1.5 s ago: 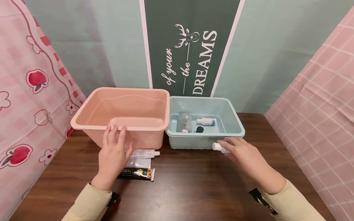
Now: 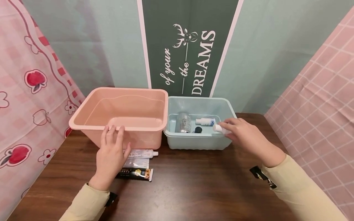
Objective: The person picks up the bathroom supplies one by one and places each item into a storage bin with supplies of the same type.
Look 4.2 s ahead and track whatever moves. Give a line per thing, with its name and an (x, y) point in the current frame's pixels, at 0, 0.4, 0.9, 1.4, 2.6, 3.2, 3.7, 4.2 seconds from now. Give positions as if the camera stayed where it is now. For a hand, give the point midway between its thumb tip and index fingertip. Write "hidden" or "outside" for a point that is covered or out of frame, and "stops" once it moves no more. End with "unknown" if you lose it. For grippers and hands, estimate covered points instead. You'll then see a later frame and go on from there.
small white bottle with blue label: (222, 130) (218, 123) (216, 121) (212, 114) (206, 108) (205, 109) (207, 117) (206, 123)
right hand: (227, 132) (224, 125) (221, 123) (217, 116) (211, 109) (210, 110) (212, 120) (212, 124)

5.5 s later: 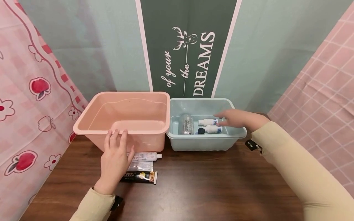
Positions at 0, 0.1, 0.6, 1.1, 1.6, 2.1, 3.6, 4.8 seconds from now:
black and gold toothpaste tube: (135, 177) (135, 177) (135, 177) (135, 177) (135, 177) (135, 177) (137, 176) (128, 169)
left hand: (130, 140) (130, 140) (130, 140) (130, 140) (131, 140) (130, 142) (135, 181) (124, 173)
right hand: (219, 121) (221, 122) (228, 132) (231, 140) stops

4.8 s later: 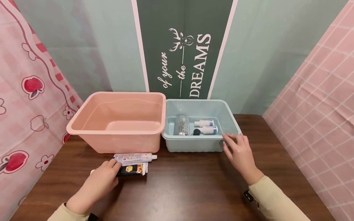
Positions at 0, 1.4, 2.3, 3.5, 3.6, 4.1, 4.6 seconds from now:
black and gold toothpaste tube: (123, 170) (115, 158) (115, 146) (116, 138) (117, 137) (119, 131) (119, 125)
left hand: (118, 174) (112, 160) (112, 149) (112, 140) (114, 138) (116, 133) (116, 128)

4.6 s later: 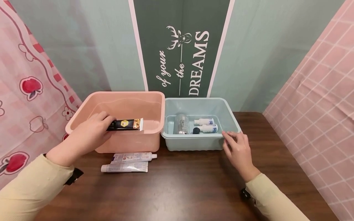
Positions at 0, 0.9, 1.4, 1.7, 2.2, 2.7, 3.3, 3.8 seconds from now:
black and gold toothpaste tube: (117, 125) (117, 114) (118, 110) (119, 107) (123, 103) (127, 98) (129, 95) (134, 94)
left hand: (115, 128) (115, 116) (116, 112) (117, 108) (120, 105) (125, 100) (128, 97) (132, 96)

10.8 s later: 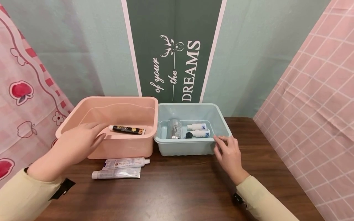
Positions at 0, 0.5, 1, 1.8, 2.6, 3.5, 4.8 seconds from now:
left hand: (108, 131) (104, 140) (107, 149) (117, 162) (122, 169) (122, 178) (118, 173)

